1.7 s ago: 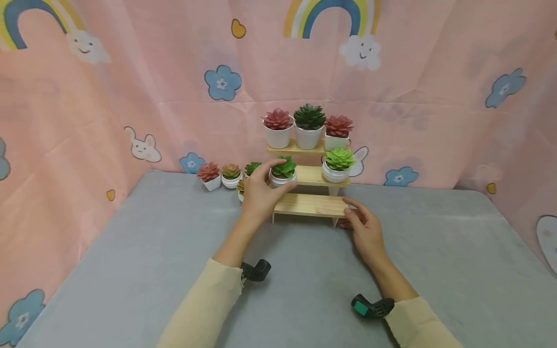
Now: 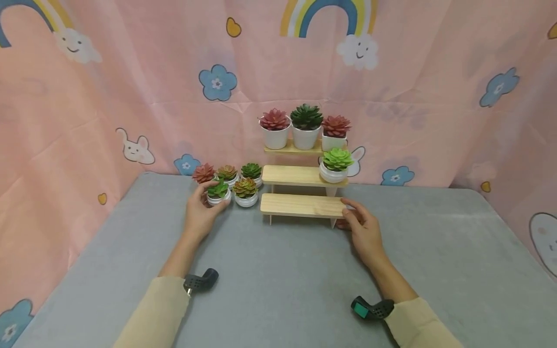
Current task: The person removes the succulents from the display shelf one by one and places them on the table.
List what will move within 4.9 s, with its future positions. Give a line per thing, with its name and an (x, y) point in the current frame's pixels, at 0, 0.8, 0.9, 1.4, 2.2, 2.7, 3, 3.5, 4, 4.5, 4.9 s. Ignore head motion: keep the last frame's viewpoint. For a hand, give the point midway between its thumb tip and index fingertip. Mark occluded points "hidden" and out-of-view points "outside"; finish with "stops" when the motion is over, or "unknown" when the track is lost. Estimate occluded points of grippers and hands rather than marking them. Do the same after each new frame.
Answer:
left hand: (233, 191) (236, 195) (236, 195) (240, 186) (296, 166) (332, 165) (343, 164) (349, 165) (352, 166) (351, 167) (341, 170)

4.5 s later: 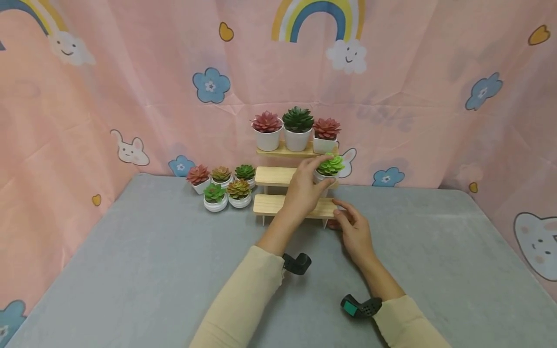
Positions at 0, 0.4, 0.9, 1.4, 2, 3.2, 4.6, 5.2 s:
lime green succulent in round white pot: (329, 168) (318, 172) (298, 175) (274, 176) (226, 182) (187, 187) (189, 197) hidden
left hand: (341, 168) (332, 171) (311, 174) (286, 175) (239, 181) (198, 183) (204, 192) (235, 152)

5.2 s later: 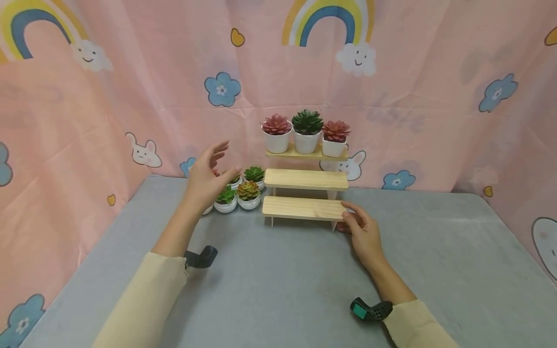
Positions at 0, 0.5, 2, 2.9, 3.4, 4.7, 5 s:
red succulent in round white pot: (277, 132) (277, 132) (276, 140) (241, 188) (238, 202) (247, 214) (247, 215)
left hand: (245, 154) (275, 134) (289, 136) (254, 185) (252, 199) (260, 212) (260, 212)

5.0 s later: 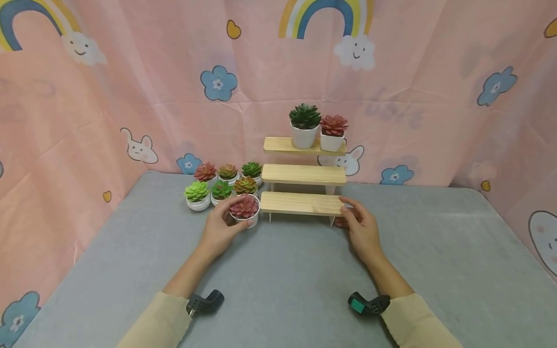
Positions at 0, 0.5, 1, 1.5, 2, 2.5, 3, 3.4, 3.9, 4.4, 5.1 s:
large dark green succulent in white pot: (305, 125) (305, 125) (305, 125) (305, 125) (305, 125) (305, 125) (305, 125) (305, 125) (299, 130) (279, 146) (245, 183)
left hand: (258, 208) (258, 208) (257, 206) (256, 181) (288, 144) (313, 116) (321, 117) (320, 118) (313, 124) (291, 140) (256, 177)

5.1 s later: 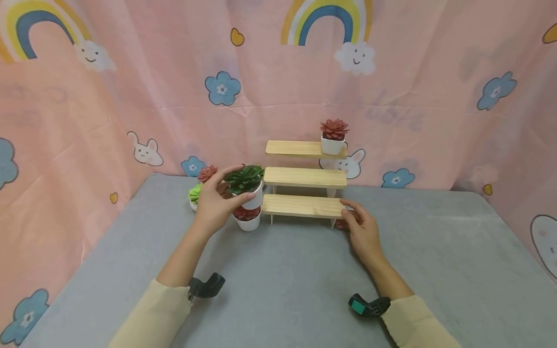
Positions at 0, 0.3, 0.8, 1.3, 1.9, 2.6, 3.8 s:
large dark green succulent in white pot: (247, 186) (227, 188) (211, 191) (216, 202) (218, 210) stops
left hand: (258, 179) (238, 182) (222, 183) (225, 196) (230, 207) (230, 207) (279, 158)

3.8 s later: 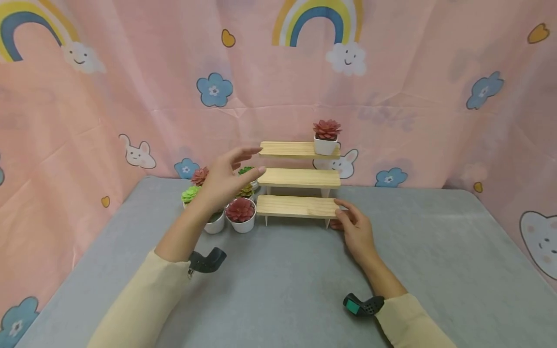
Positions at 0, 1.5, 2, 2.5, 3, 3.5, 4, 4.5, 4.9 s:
red succulent in square white pot: (326, 136) (327, 137) (321, 142) (303, 161) (272, 184) (229, 192) (192, 187) (175, 196) (173, 206)
left hand: (272, 159) (345, 133) (337, 138) (320, 158) (285, 181) (241, 190) (203, 185) (188, 191) (186, 202)

